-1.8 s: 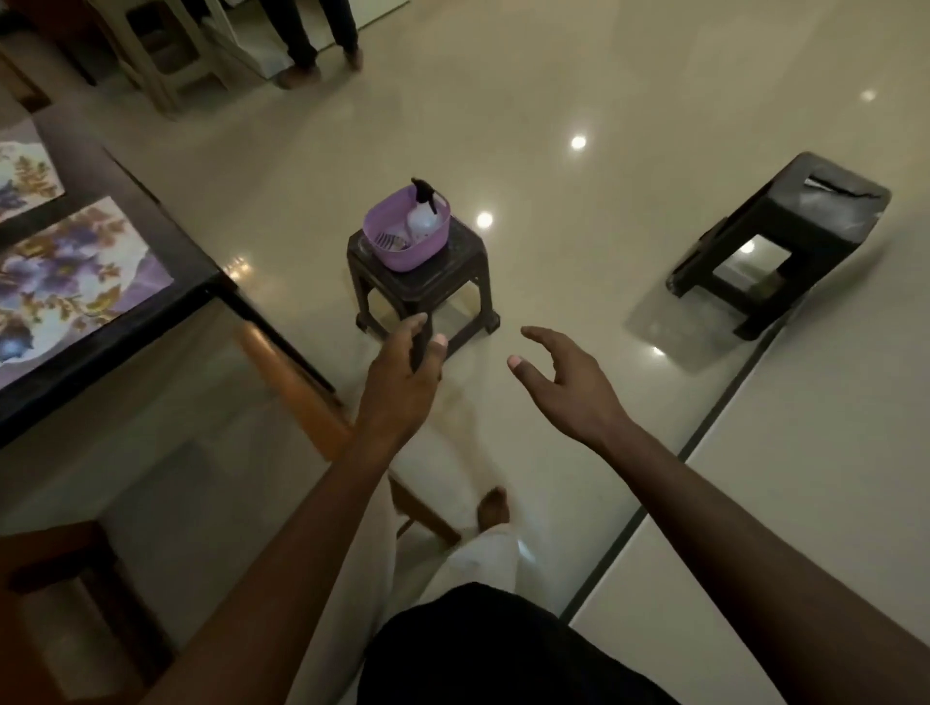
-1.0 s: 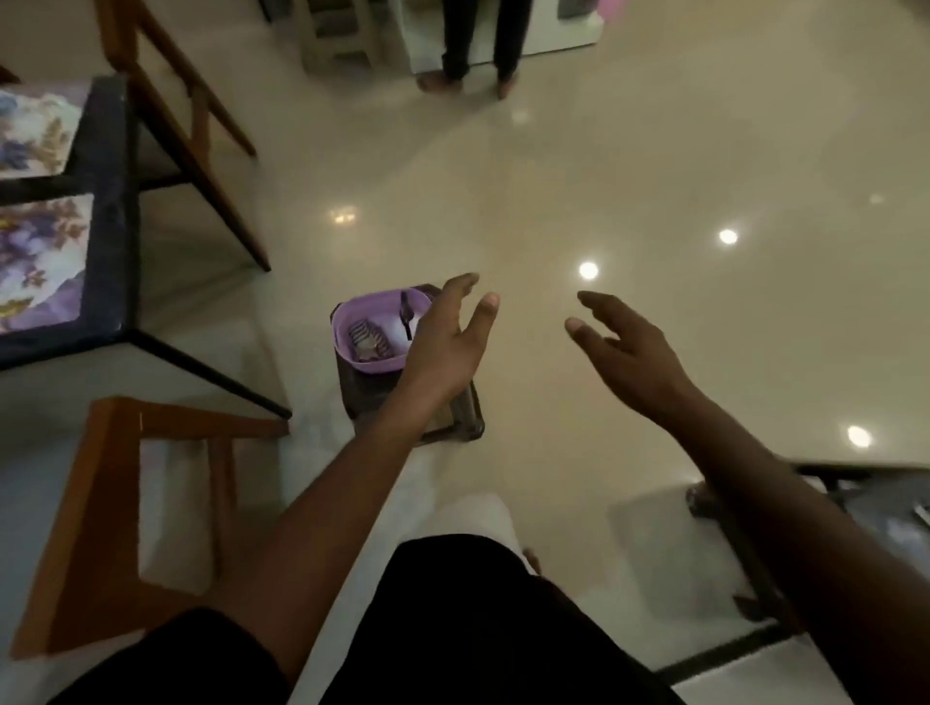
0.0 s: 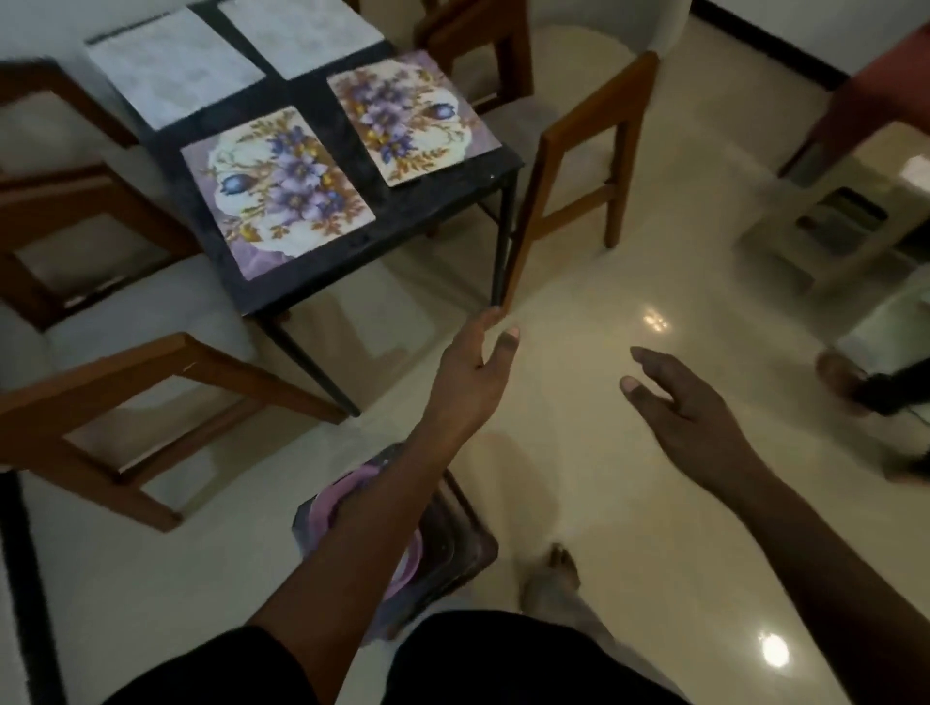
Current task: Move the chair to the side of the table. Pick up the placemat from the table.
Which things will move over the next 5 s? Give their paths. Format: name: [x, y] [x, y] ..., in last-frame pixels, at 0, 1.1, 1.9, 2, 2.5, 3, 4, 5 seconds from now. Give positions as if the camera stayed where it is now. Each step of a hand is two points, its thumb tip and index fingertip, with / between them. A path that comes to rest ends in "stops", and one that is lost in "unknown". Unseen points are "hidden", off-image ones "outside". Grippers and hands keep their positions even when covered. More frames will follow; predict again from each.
purple floral placemat: [276, 189] [276, 189] [278, 167] [276, 171] [273, 180] [292, 116] [407, 106] [401, 107]
white placemat with gold circles: [174, 67] [174, 67] [174, 67] [174, 67] [174, 67] [174, 67] [174, 67] [167, 44]
left hand: [514, 325]/[502, 303] [336, 136]/[324, 136] [218, 165]/[226, 185] [217, 178]/[224, 195] [206, 202]/[213, 207] [227, 132]/[234, 122] [351, 129]/[346, 129] [150, 105]/[150, 112]
right hand: [627, 382]/[628, 350] [416, 106]/[408, 101] [315, 119]/[325, 129] [314, 122]/[327, 132] [313, 139]/[326, 146] [346, 85]/[343, 85] [447, 83]/[452, 87] [251, 59]/[261, 58]

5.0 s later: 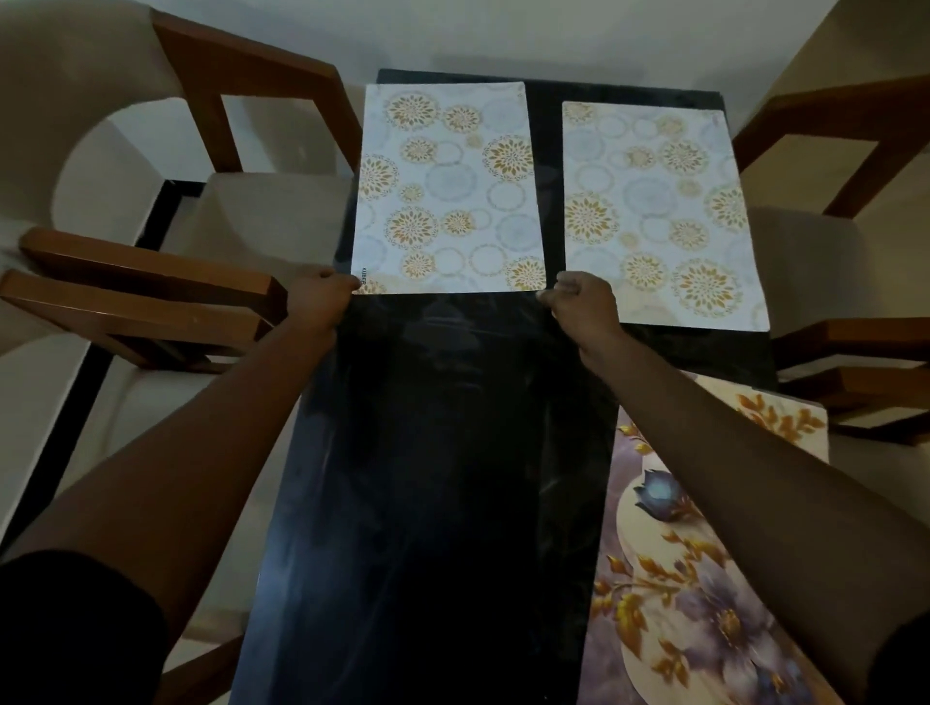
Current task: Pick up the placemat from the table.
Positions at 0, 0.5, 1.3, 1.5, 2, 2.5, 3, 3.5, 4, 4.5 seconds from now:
purple floral placemat: [705, 581] [705, 581] [705, 581] [705, 581] [721, 575] [724, 569] [615, 549] [454, 536] [448, 543] [448, 543]
white placemat with gold circles: [448, 186] [444, 185] [443, 523] [448, 609] outside stops
left hand: [359, 283]/[355, 284] [354, 272]/[354, 276] [302, 638]/[294, 634] outside [623, 642]/[585, 586] [656, 625]/[643, 624] [504, 606]/[508, 577] [362, 593]/[365, 588] [474, 436]/[456, 410] [582, 297]/[582, 294]
right hand: [537, 293]/[556, 279] [532, 276]/[538, 270] [550, 644]/[563, 641] outside [822, 661]/[844, 632] [842, 688]/[841, 672] [747, 676]/[742, 614] [564, 622]/[560, 593] [600, 550]/[602, 538] [764, 328]/[777, 315]

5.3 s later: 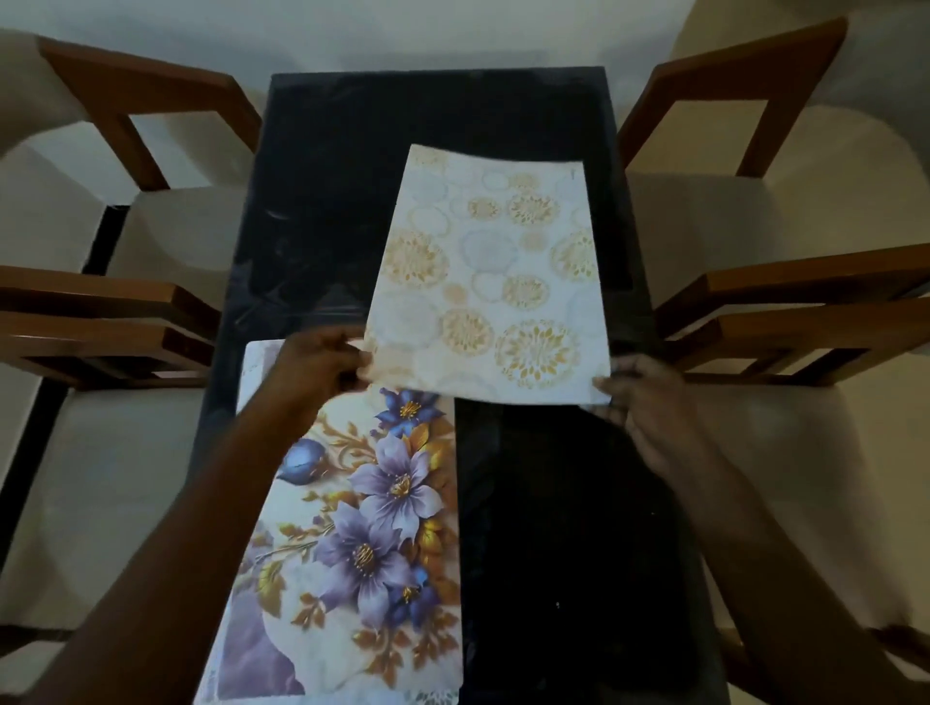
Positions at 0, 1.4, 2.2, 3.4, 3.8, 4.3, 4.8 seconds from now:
white placemat with gold circles: [491, 273] [345, 505] [340, 499] stops
purple plastic basket: hidden hidden outside outside outside [565, 650] [599, 562]
left hand: [361, 361]/[373, 338] outside outside outside outside outside/[442, 676] [499, 592]/[500, 586]
right hand: [595, 380]/[596, 373] outside outside outside outside [693, 657]/[679, 625] [711, 593]/[700, 606]

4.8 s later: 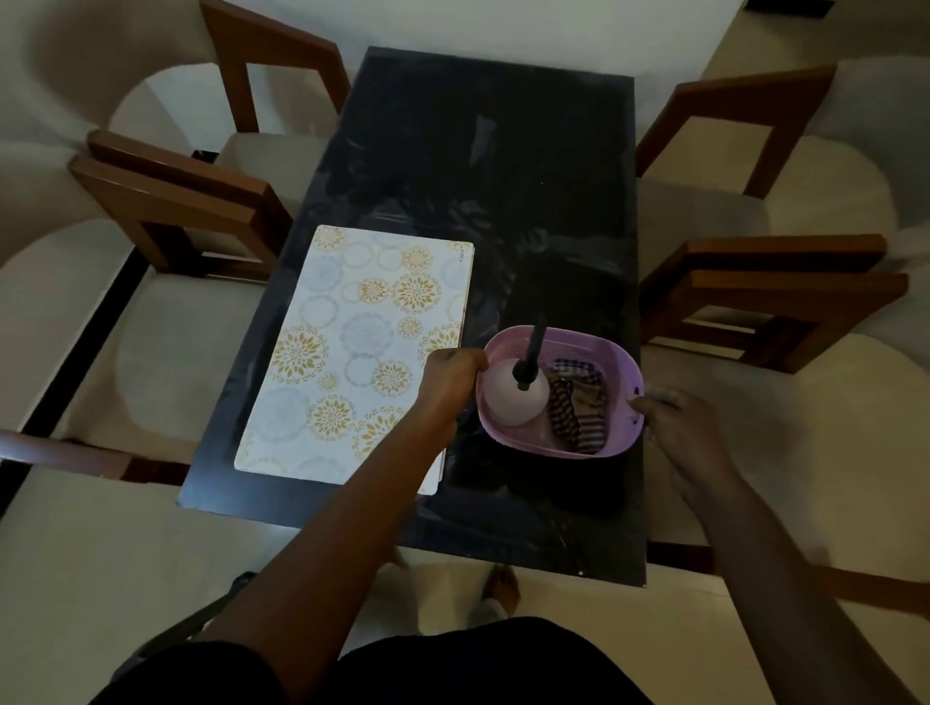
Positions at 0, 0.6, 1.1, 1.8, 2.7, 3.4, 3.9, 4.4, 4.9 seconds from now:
white placemat with gold circles: [366, 349] [368, 352] [372, 353] [370, 352] [359, 345] [295, 421] [139, 636] outside outside
left hand: [484, 369]/[484, 380] [277, 377]/[269, 375] [271, 377]/[268, 381] [281, 371]/[275, 372] [259, 367]/[261, 368] [167, 501]/[171, 462] outside outside outside
right hand: [634, 403]/[624, 409] [404, 438]/[428, 420] [414, 407]/[439, 405] [406, 405]/[424, 413] [414, 405]/[418, 384] [387, 472]/[384, 449] [262, 615]/[257, 596] outside/[193, 692] [217, 697]/[214, 679]

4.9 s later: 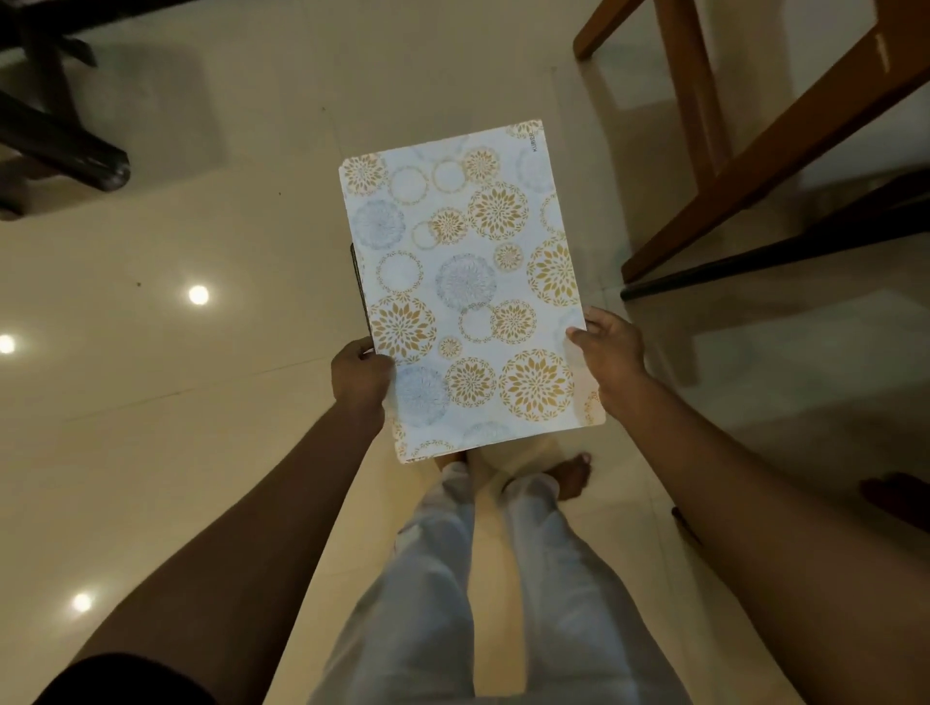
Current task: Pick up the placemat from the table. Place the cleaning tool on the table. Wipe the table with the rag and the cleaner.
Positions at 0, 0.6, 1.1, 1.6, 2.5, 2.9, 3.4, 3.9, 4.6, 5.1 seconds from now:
white placemat with gold circles: [468, 294] [532, 283] [532, 283] [532, 283] hidden hidden hidden hidden hidden hidden
left hand: [386, 368]/[381, 342] [557, 332]/[568, 317] outside outside outside unknown
right hand: [571, 334]/[573, 316] [658, 351]/[660, 329] outside outside outside outside outside outside outside outside

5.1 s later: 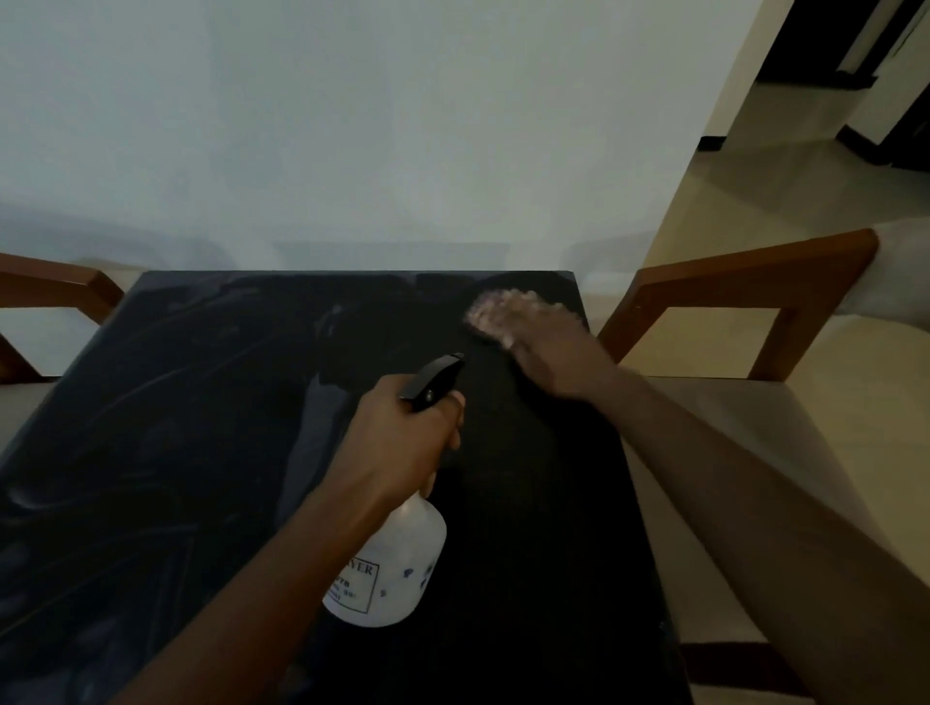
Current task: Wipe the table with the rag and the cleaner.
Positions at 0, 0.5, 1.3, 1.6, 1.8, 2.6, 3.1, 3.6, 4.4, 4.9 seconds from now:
white spray bottle with black nozzle: [392, 523] [401, 519] [270, 498] [273, 493] [275, 493] [122, 510] [131, 519] [130, 521] outside outside
checkered rag: [503, 314] [503, 375] [357, 319] [411, 279] [508, 275] [374, 363] [292, 300] [174, 376] [247, 397] [67, 390]
left hand: [451, 396]/[456, 422] [442, 396]/[447, 418] [323, 373]/[329, 389] [324, 370]/[330, 382] [327, 371]/[331, 380] [169, 390]/[177, 402] [178, 386]/[179, 401] [145, 390]/[179, 378] [37, 425]/[47, 454] [38, 410]/[27, 434]
right hand: [508, 339]/[492, 307] [495, 408]/[480, 361] [342, 360]/[335, 325] [407, 298]/[391, 276] [488, 287]/[502, 262] [348, 385]/[361, 346] [291, 318]/[285, 291] [194, 438]/[185, 382] [239, 424]/[245, 377] [88, 434]/[73, 382]

